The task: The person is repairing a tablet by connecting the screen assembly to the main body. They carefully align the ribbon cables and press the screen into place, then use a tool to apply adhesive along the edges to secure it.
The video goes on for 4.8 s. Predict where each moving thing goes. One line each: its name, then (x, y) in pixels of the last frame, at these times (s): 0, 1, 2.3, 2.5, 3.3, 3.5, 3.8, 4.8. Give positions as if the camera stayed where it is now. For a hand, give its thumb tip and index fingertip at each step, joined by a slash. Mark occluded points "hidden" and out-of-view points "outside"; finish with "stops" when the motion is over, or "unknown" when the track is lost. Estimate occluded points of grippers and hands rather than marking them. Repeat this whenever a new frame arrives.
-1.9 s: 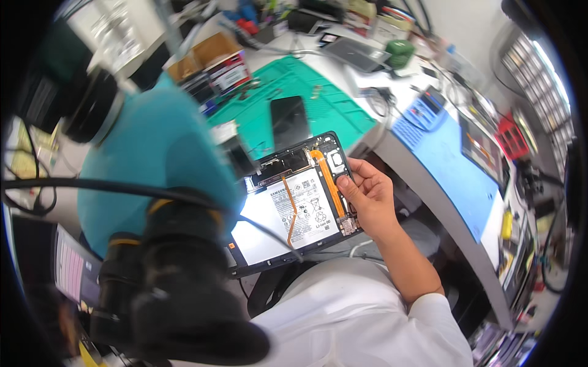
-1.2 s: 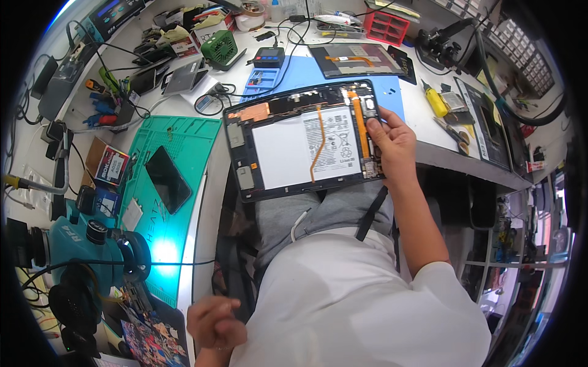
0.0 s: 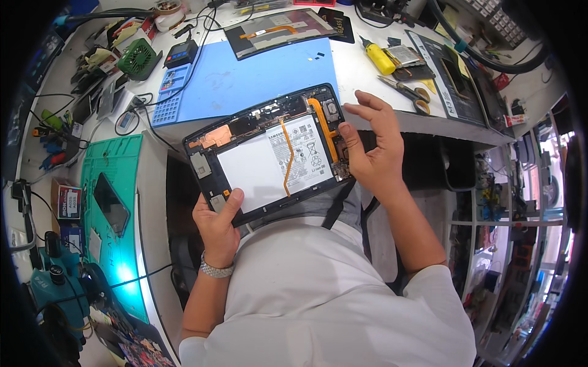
open tablet body with white battery: (268, 156) (259, 125) (270, 81) (260, 79) stops
tablet screen with orange ribbon cable: (278, 31) (276, 33) outside outside (155, 9) (162, 10) (188, 31) (190, 39)
left hand: (237, 192)/(230, 183) (214, 161)/(210, 150) (227, 101)/(198, 85) (206, 59)/(162, 48) (177, 39)/(170, 33) (183, 31)/(176, 27) (186, 37)/(185, 38) (192, 51)/(189, 47)
right hand: (342, 127)/(347, 107) (316, 25)/(328, 24) outside outside (255, 6)/outside (253, 51)/(249, 18) (286, 56)/(273, 45) (298, 72)/(283, 56)

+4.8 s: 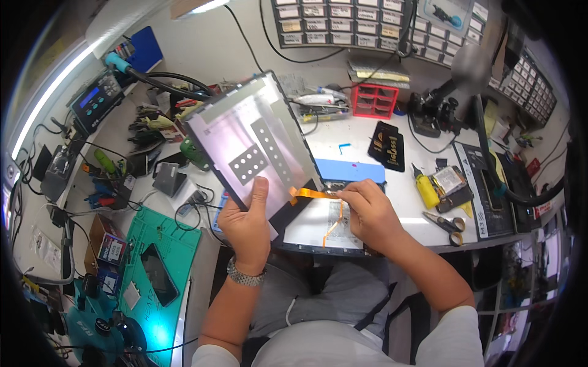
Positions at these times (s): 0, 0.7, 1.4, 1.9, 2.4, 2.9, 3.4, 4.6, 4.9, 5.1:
tablet screen with orange ribbon cable: (255, 151) (340, 160) (334, 149) (329, 137) (354, 149) (358, 150) (358, 148) (261, 134) (225, 133) (209, 138)
left hand: (261, 181)/(257, 172) (301, 205)/(300, 188) (300, 192)/(299, 175) (298, 184)/(294, 168) (299, 188)/(297, 171) (298, 191)/(296, 172) (297, 191)/(294, 171) (277, 175)/(269, 173) (252, 178)/(247, 174) (233, 186)/(227, 183)
right hand: (353, 209)/(342, 195) (343, 215)/(339, 207) (345, 214)/(343, 206) (341, 214)/(340, 206) (347, 216)/(343, 203) (348, 219)/(343, 204) (347, 217)/(343, 203) (360, 257)/(339, 180) (366, 251)/(344, 176) (375, 261)/(354, 194)

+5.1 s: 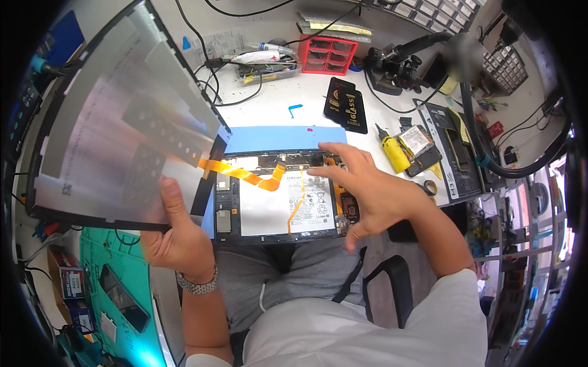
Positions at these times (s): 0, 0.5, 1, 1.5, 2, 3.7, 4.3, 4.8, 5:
open tablet body with white battery: (283, 196) (290, 197) (290, 197) (296, 192) (269, 184) (282, 185) stops
tablet screen with orange ribbon cable: (129, 127) (125, 136) (120, 139) (110, 133) (178, 73) (201, 94) (278, 160) (275, 164) (274, 165)
left hand: (168, 183)/(161, 180) (141, 177)/(135, 172) (138, 181)/(132, 174) (131, 181)/(125, 173) (184, 135)/(176, 127) (209, 151)/(201, 137) (249, 162)/(248, 148) (245, 162)/(243, 149) (243, 162)/(241, 150)
right hand: (349, 237)/(316, 166) (349, 236)/(337, 212) (348, 234)/(344, 220) (358, 229)/(356, 219) (267, 259)/(271, 254) (326, 161)/(326, 147) (325, 195)/(317, 181) (318, 207)/(310, 187) (317, 207)/(309, 186)

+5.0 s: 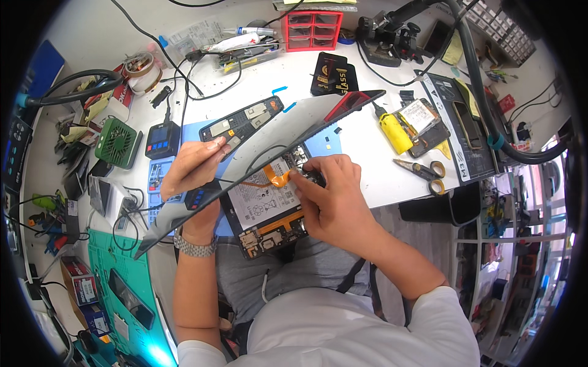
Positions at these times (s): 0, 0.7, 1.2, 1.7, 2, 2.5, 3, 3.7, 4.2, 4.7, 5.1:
tablet screen with orange ribbon cable: (253, 158) (227, 138) (229, 127) (248, 145) (258, 152) (255, 157) (220, 82) (215, 78) (218, 91) (231, 107) (233, 110)
left hand: (220, 158)/(215, 147) (215, 154)/(205, 141) (212, 148)/(203, 134) (217, 150)/(210, 135) (216, 152)/(212, 136) (214, 150)/(208, 139) (214, 135)/(203, 132) (223, 141)/(213, 117) (262, 164)/(225, 138) (270, 177)/(229, 147) (271, 180)/(227, 149)
right hand: (308, 197)/(296, 175) (298, 201)/(296, 170) (303, 204)/(297, 172) (309, 204)/(298, 176) (311, 196)/(296, 175) (310, 193)/(299, 173) (310, 180)/(295, 171) (305, 181)/(299, 170) (306, 182)/(299, 172) (313, 182)/(302, 171) (312, 186)/(300, 174)

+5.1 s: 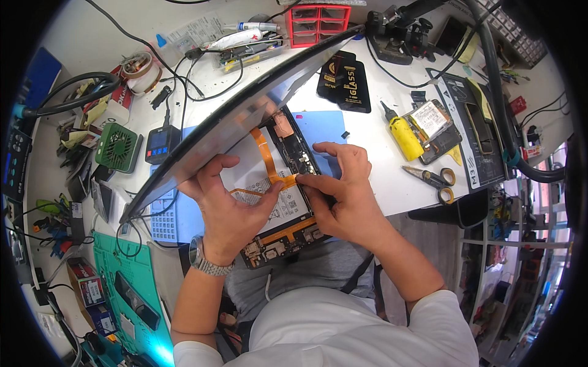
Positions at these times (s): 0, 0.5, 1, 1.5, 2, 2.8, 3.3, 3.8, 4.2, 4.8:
tablet screen with orange ribbon cable: (234, 115) (246, 121) (255, 125) (263, 131) (264, 131) (268, 134) (272, 121) (271, 133) (276, 139) (276, 141)
left hand: (275, 187)/(229, 157) (273, 188)/(232, 156) (272, 188)/(235, 158) (273, 187)/(229, 148) (275, 186)/(229, 146) (274, 186)/(234, 150) (270, 183)/(237, 151) (268, 186)/(233, 150) (280, 187)/(243, 156) (282, 186)/(258, 162)

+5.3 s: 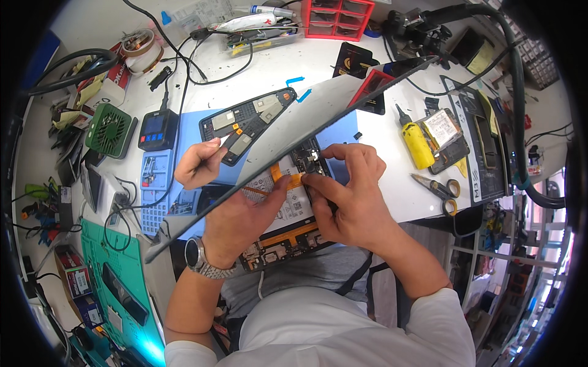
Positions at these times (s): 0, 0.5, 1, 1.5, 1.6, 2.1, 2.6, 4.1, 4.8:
tablet screen with orange ribbon cable: (285, 136) (283, 130) (276, 128) (270, 131) (271, 132) (275, 137) (281, 142) (285, 152) (253, 101)
left hand: (281, 185)/(246, 153) (279, 180)/(246, 149) (270, 181)/(231, 148) (268, 182)/(232, 147) (269, 182)/(234, 146) (271, 182)/(232, 148) (273, 181)/(238, 151) (268, 177)/(224, 144) (270, 164)/(215, 122)
right hand: (325, 200)/(312, 181) (319, 191)/(312, 180) (322, 182)/(310, 164) (320, 184)/(307, 169) (319, 185)/(307, 169) (321, 186)/(307, 170) (322, 185)/(310, 170) (317, 180)/(305, 166) (316, 181)/(305, 169)

